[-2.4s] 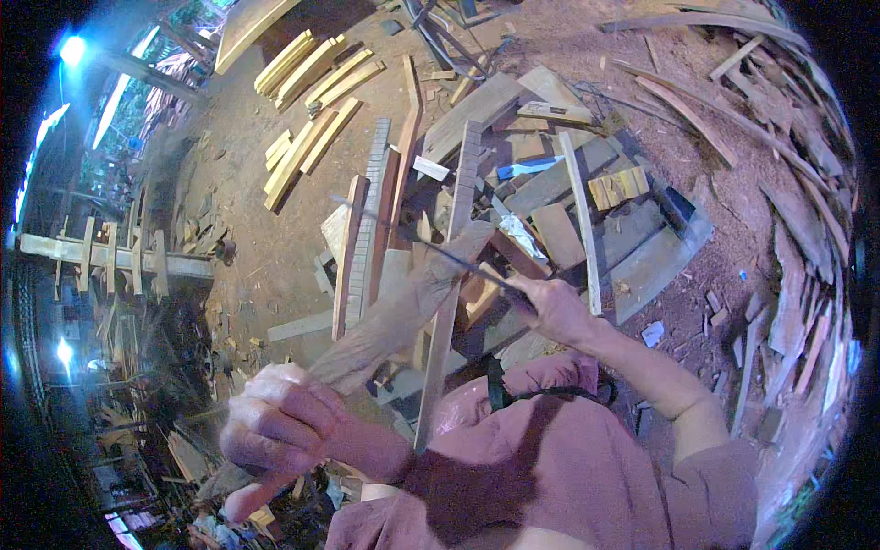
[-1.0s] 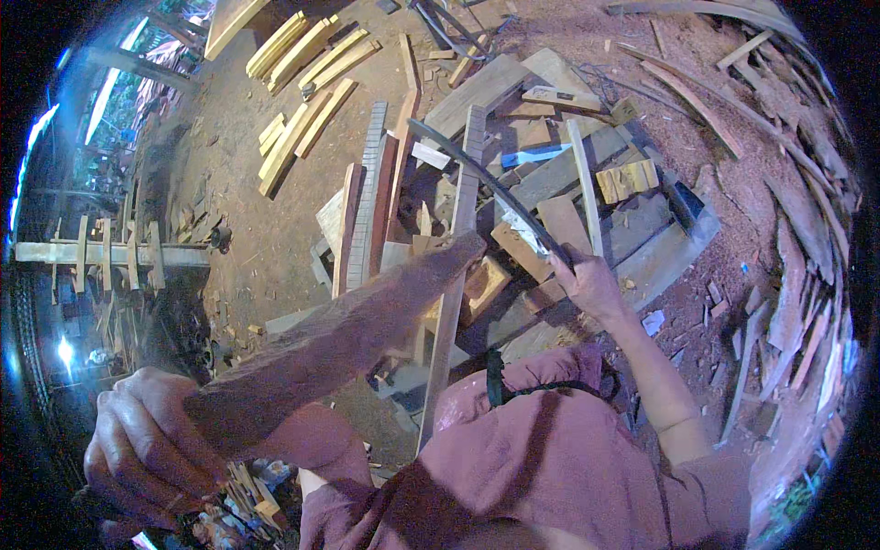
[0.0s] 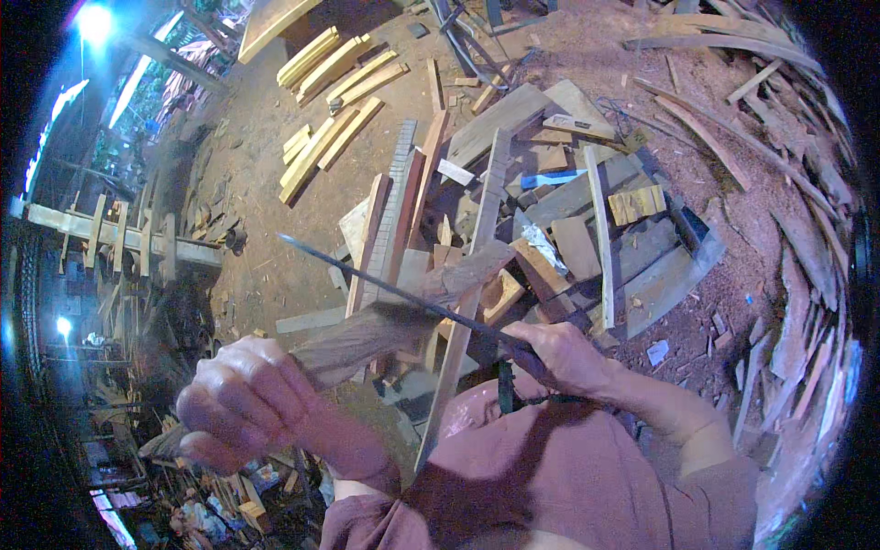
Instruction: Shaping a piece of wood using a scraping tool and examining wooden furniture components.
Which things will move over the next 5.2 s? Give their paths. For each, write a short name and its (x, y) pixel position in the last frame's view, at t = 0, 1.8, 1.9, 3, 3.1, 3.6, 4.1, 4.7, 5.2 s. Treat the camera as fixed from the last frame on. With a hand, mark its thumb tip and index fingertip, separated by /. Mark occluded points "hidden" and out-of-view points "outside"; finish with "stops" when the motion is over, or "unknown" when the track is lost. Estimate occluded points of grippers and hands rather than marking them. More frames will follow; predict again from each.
long rough brown wood piece: (378, 330) (356, 252) (355, 250) (349, 262) (343, 266) (349, 265) (354, 264) (356, 269) (363, 263)
dark hooked machete: (426, 305) (420, 186) (393, 182) (385, 226) (359, 227) (394, 219) (388, 228) (408, 211) (431, 216)
left hand: (178, 458)/(255, 445) (210, 313)/(262, 304) (213, 309)/(267, 301) (219, 350)/(258, 343) (218, 352)/(258, 343) (225, 353)/(265, 346) (231, 357)/(267, 350) (244, 361)/(282, 354) (248, 358)/(288, 353)
right hand: (512, 359)/(508, 335) (509, 232)/(505, 225) (494, 228)/(489, 220) (453, 241)/(451, 232) (442, 239)/(437, 227) (457, 237)/(452, 228) (456, 242)/(449, 233) (466, 230)/(462, 220) (475, 235)/(477, 229)

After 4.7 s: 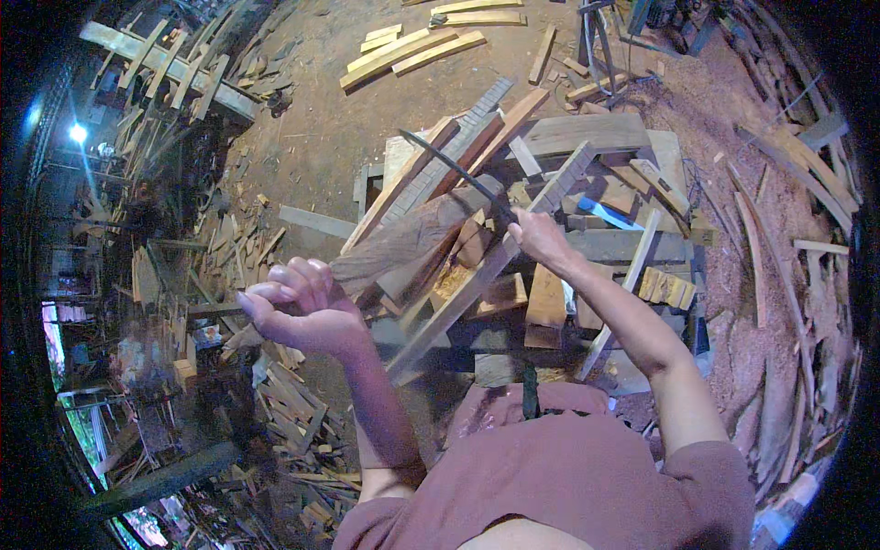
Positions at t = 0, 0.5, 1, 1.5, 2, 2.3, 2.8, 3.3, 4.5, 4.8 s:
long rough brown wood piece: (392, 245) (402, 244) (410, 239) (422, 234) (399, 249) (414, 243) (430, 238) (457, 240) (418, 232) (418, 240)
dark hooked machete: (465, 177) (483, 191) (492, 188) (438, 171) (405, 132) (480, 181) (497, 198) (476, 186) (431, 180) (476, 176)
left hand: (239, 297)/(280, 302) (244, 298)/(288, 306) (247, 291)/(293, 295) (269, 260)/(316, 272) (274, 262)/(318, 275) (258, 277)/(308, 285) (286, 277)/(334, 287) (318, 282)/(376, 296) (277, 262)/(327, 274) (267, 278)/(313, 285)
right hand: (510, 227)/(510, 214) (514, 233)/(518, 227) (520, 235)/(523, 228) (501, 239)/(502, 230) (487, 226)/(488, 208) (518, 236)/(522, 226) (524, 246)/(526, 241) (524, 243)/(525, 229) (502, 256)/(505, 240) (518, 250)/(521, 239)

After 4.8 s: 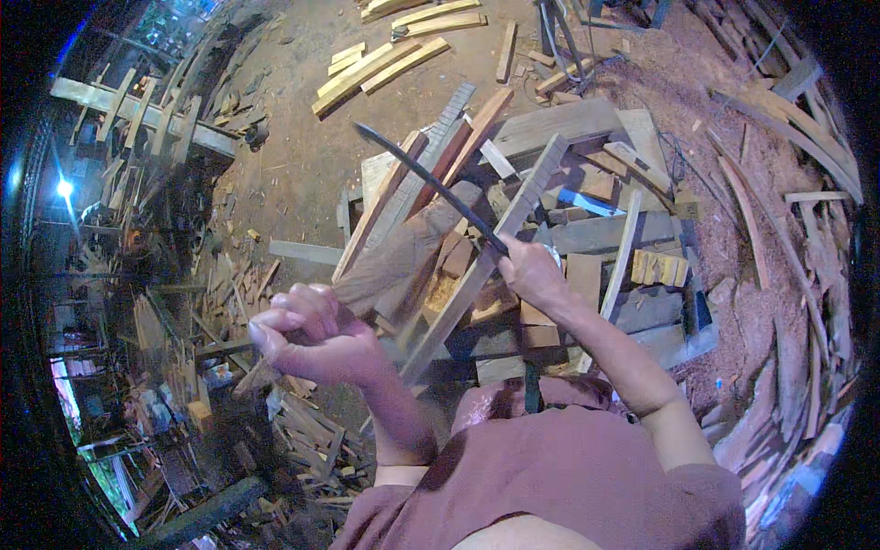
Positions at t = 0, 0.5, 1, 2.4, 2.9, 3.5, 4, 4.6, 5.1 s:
long rough brown wood piece: (381, 268) (377, 264) (377, 267) (366, 269) (372, 253) (356, 254) (348, 274) (354, 260) (351, 264)
dark hooked machete: (443, 191) (466, 219) (433, 220) (462, 199) (464, 209) (372, 130) (351, 152) (397, 139) (409, 210)
left hand: (250, 323)/(292, 323) (249, 309)/(291, 316) (254, 303)/(298, 310) (236, 307)/(279, 311) (226, 323)/(274, 289) (244, 348)/(281, 279) (255, 368)/(285, 301) (256, 364)/(291, 298) (251, 364)/(286, 305)
right hand: (494, 257)/(496, 246) (501, 269)/(502, 257) (495, 272)/(494, 259) (503, 244)/(509, 242) (497, 255)/(501, 252) (471, 239)/(472, 225) (451, 259)/(449, 243) (484, 241)/(486, 229) (489, 266)/(491, 258)

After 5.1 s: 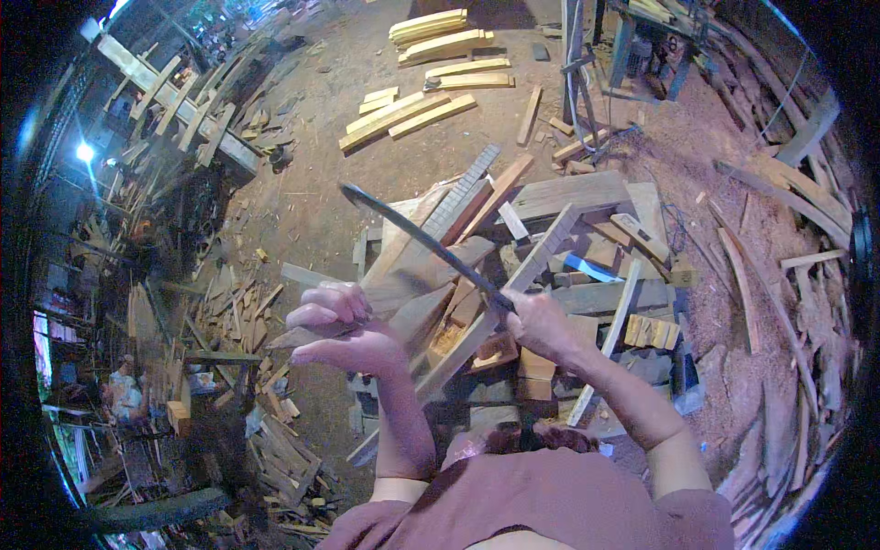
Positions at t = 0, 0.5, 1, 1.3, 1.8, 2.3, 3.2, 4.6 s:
long rough brown wood piece: (399, 287) (401, 282) (410, 280) (402, 279) (394, 282) (396, 280) (409, 265) (261, 404)
dark hooked machete: (440, 252) (476, 257) (465, 251) (447, 209) (437, 234) (448, 237) (452, 184) (560, 305)
left hand: (288, 361)/(329, 314) (265, 364)/(307, 317) (274, 362)/(316, 312) (269, 360)/(311, 310) (262, 356)/(303, 308) (262, 352)/(303, 303) (273, 345)/(318, 290) (147, 451)/(173, 422)
right hand: (505, 312)/(507, 305) (508, 306)/(512, 301) (502, 293)/(504, 284) (497, 275)/(502, 266) (488, 283)/(494, 276) (490, 282)/(493, 273) (503, 258)/(504, 248) (568, 386)/(569, 377)

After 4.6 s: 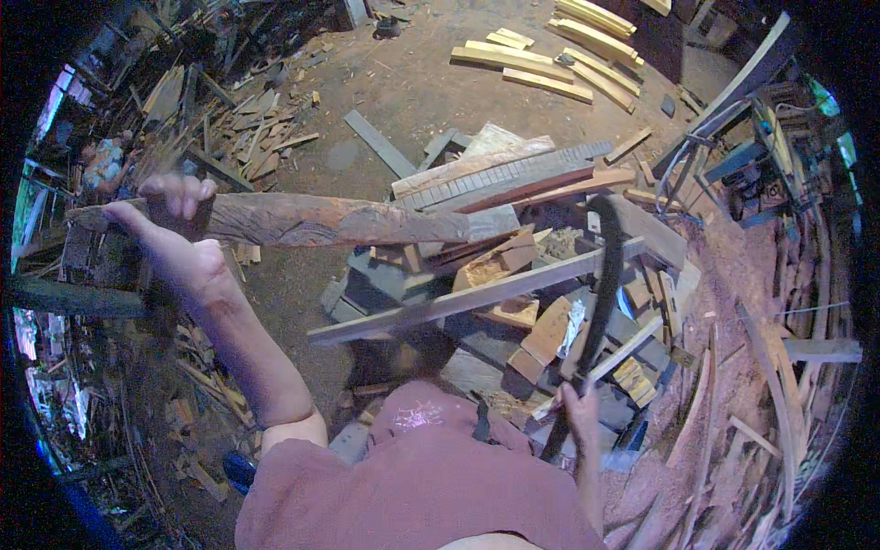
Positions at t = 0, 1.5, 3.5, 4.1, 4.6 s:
long rough brown wood piece: (303, 221) (281, 212) (297, 215) (292, 205) (288, 205)
dark hooked machete: (602, 309) (459, 244) (478, 180) (435, 177) (457, 212)
left hand: (106, 208)/(167, 184) (99, 239)/(165, 187) (96, 231)/(164, 175) (104, 218)/(172, 161) (109, 215)/(177, 163)
right hand: (567, 382)/(569, 375) (465, 323)/(483, 306) (488, 285)/(504, 274) (472, 276)/(487, 252) (479, 289)/(494, 276)

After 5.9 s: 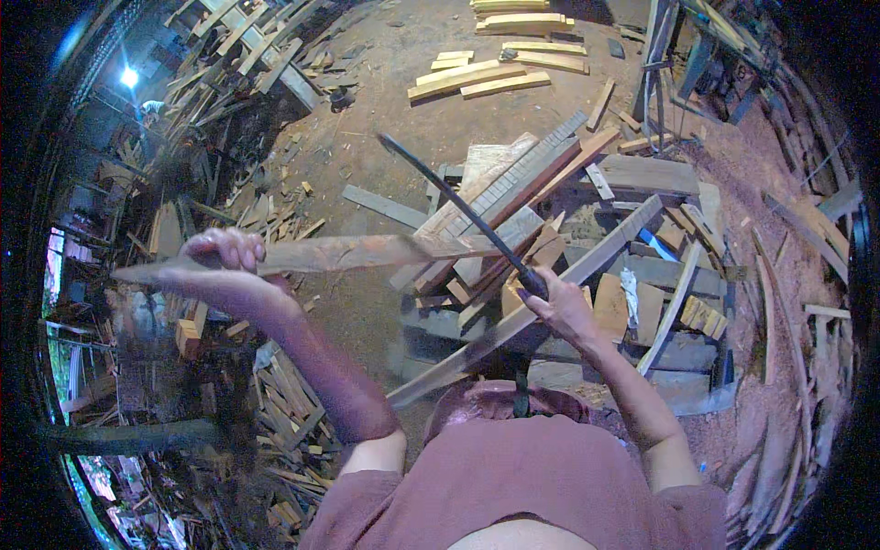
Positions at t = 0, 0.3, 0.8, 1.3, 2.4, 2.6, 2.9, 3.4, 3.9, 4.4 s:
long rough brown wood piece: (327, 254) (331, 239) (333, 240) (339, 230) (345, 225) (351, 218) (367, 226) (351, 238) (373, 277) (524, 203)
dark hooked machete: (470, 216) (451, 232) (421, 196) (407, 172) (484, 198) (463, 160) (473, 243) (456, 233) (590, 218) (678, 302)
left hand: (157, 280)/(215, 234) (152, 260)/(222, 216) (154, 254)/(224, 213) (154, 240)/(225, 198) (153, 228)/(237, 197) (157, 213)/(241, 187) (156, 225)/(229, 200) (155, 251)/(237, 207) (120, 322)/(170, 289) (145, 289)/(244, 202)
right hand: (525, 298)/(537, 279) (518, 318)/(528, 294) (506, 299)/(515, 271) (502, 283)/(510, 254) (530, 279)/(540, 265) (527, 269)/(536, 250) (514, 311)/(526, 290) (515, 311)/(531, 291) (604, 301)/(609, 295) (677, 364)/(680, 359)

